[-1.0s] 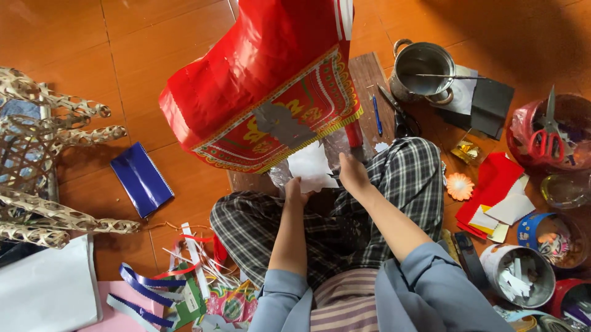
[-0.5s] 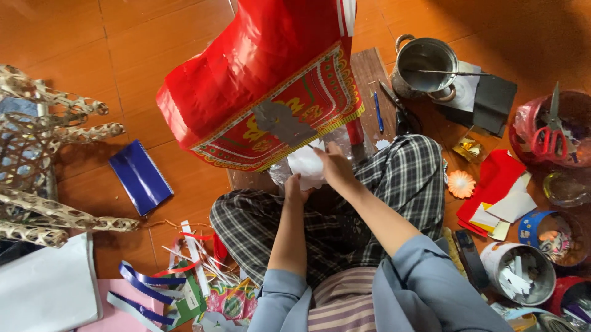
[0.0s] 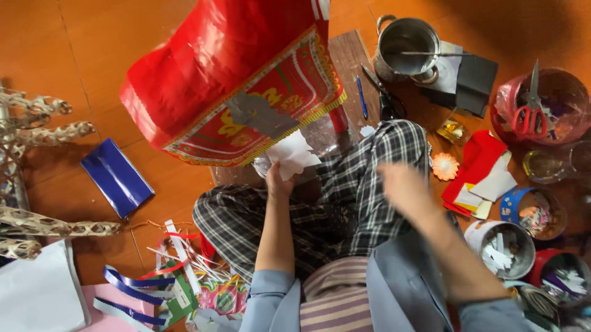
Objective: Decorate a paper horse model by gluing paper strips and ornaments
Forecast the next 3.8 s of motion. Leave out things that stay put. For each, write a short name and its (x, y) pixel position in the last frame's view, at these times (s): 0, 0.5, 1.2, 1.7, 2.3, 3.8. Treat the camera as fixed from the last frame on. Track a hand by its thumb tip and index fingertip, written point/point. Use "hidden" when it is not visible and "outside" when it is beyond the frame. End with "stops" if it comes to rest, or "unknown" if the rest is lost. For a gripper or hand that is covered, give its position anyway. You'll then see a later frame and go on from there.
colorful paper ornament with white back: (292, 154) (295, 174) (291, 188) (208, 188) (156, 65) (176, 79)
thin glue brush: (375, 103) (410, 66) (410, 66) (410, 66) hidden hidden
left hand: (276, 159)/(278, 161) (297, 203)/(278, 184) (249, 199)/(291, 198) (171, 198)/(178, 192) (131, 84)/(128, 71) (189, 112)/(126, 62)
right hand: (387, 175)/(376, 171) (390, 97)/(371, 101) (314, 168)/(305, 167) (240, 144)/(220, 151) (185, 47)/(178, 40) (132, 58)/(131, 55)

